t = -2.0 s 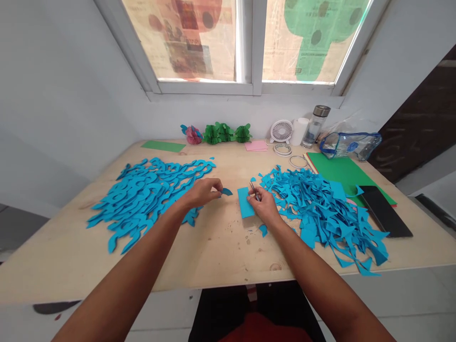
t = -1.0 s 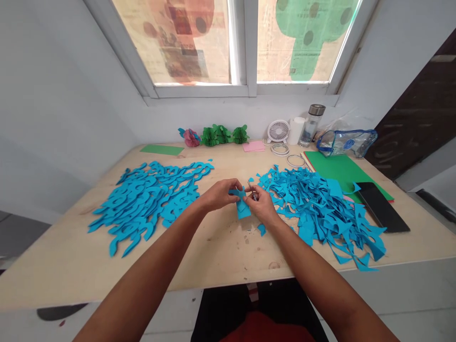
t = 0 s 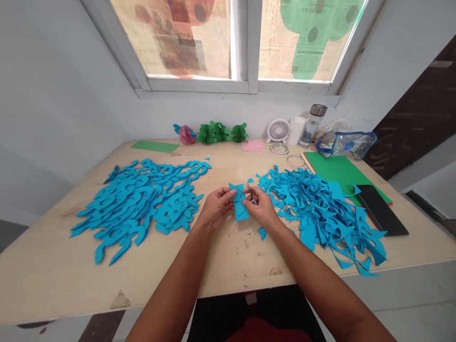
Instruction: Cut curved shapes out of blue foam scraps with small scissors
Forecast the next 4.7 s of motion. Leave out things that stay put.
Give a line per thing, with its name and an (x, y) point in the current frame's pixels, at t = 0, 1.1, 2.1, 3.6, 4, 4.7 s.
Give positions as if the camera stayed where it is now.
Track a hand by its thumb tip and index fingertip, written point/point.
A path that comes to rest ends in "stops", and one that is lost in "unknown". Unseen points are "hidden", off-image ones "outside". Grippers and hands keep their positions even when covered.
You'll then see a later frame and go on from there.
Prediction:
curved blue foam template: (237, 194) (241, 209) (247, 209) stops
left hand: (238, 193)/(235, 193) (241, 197)/(240, 204) (245, 198)/(242, 209) stops
right hand: (243, 202)/(243, 195) (244, 197)/(245, 198) (247, 192)/(245, 196) stops

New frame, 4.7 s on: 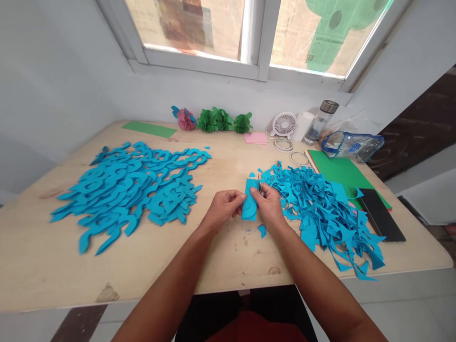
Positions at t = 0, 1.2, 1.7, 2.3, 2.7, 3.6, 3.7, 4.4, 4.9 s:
blue rectangular foam strip: (251, 199) (252, 199) (251, 200) (243, 193) (240, 192) (237, 195) stops
curved blue foam template: (249, 203) (250, 204) (249, 205) (241, 199) (238, 197) (235, 199) stops
small scissors: (261, 187) hidden hidden (266, 183) (261, 184) (265, 198) stops
heap of blue foam scraps: (318, 207) (318, 207) (318, 207) (318, 207) (318, 207) (318, 207) (318, 207) (307, 203) (315, 203)
left hand: (250, 196)/(244, 208) (247, 195)/(243, 207) (248, 198)/(242, 208) (237, 194)/(238, 201) (234, 194)/(235, 201) stops

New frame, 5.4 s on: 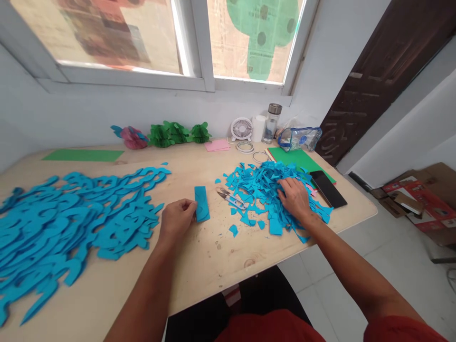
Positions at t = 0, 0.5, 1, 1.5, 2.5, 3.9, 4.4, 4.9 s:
blue rectangular foam strip: (202, 204) (202, 204) (202, 204) (202, 203) (207, 225) (206, 227) stops
curved blue foam template: (200, 209) (200, 209) (200, 208) (199, 208) (205, 231) stops
white pen: hidden (278, 187) (277, 189) (286, 183) (237, 210) (211, 214) (209, 214) (212, 208)
left hand: (195, 205)/(197, 212) (195, 205)/(196, 212) (193, 206)/(196, 215) (194, 206)/(195, 215) (198, 229)/(201, 239) (195, 243)/(206, 231) (196, 239)/(206, 228) (195, 238)/(200, 234)
right hand: (279, 190)/(276, 186) (279, 190)/(279, 188) (277, 189)/(278, 190) (295, 185)/(294, 187) (244, 204)/(247, 207) (207, 215)/(204, 211) (207, 214)/(204, 210) (213, 211)/(208, 206)

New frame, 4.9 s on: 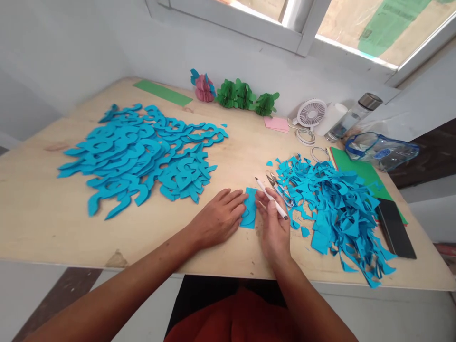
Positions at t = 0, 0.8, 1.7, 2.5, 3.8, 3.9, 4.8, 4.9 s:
white pen: (271, 198) (269, 197) (275, 197) (261, 203) (267, 195) (267, 195) (273, 203) (274, 204)
left hand: (241, 216)/(245, 214) (241, 216)/(246, 210) (241, 217)/(251, 204) stops
right hand: (273, 202)/(266, 193) (272, 202)/(265, 192) (276, 197)/(271, 194) (253, 204)/(251, 190) (256, 190)/(253, 193) (256, 190)/(253, 193) (261, 197)/(258, 201) (261, 199)/(258, 203)

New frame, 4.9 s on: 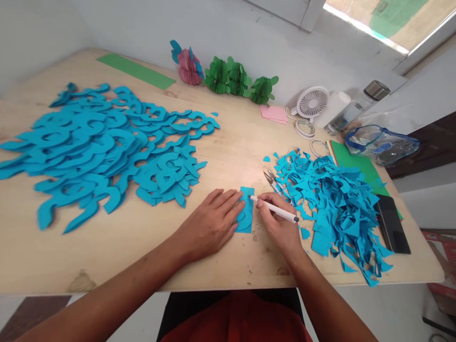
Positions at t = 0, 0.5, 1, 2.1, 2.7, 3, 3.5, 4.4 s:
white pen: (274, 208) (276, 218) (276, 225) (277, 226) (276, 226) (277, 228) (278, 230) (281, 239)
left hand: (236, 222)/(247, 206) (237, 222)/(249, 208) (236, 223)/(249, 210) (239, 226)/(248, 211) (239, 227)/(248, 212) (239, 227)/(248, 213) (238, 227)/(248, 213) (239, 227)/(247, 221)
right hand: (260, 202)/(256, 206) (263, 210)/(258, 213) (262, 218)/(257, 222) (261, 220)/(257, 225) (262, 222)/(257, 226) unknown

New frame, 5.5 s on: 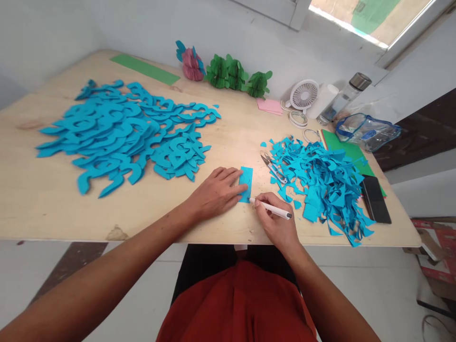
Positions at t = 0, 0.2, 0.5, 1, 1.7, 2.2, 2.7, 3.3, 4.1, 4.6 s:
white pen: (271, 208) (269, 208) (267, 209) (267, 210) (260, 210) (284, 200) (270, 184) (263, 185) (259, 188) (259, 187)
right hand: (258, 203)/(255, 206) (256, 204)/(253, 207) (254, 206)/(251, 209) (255, 206)/(251, 209) (248, 207)/(244, 210) (270, 196)/(266, 198) (258, 180)/(255, 183) (254, 181)/(248, 178) stops

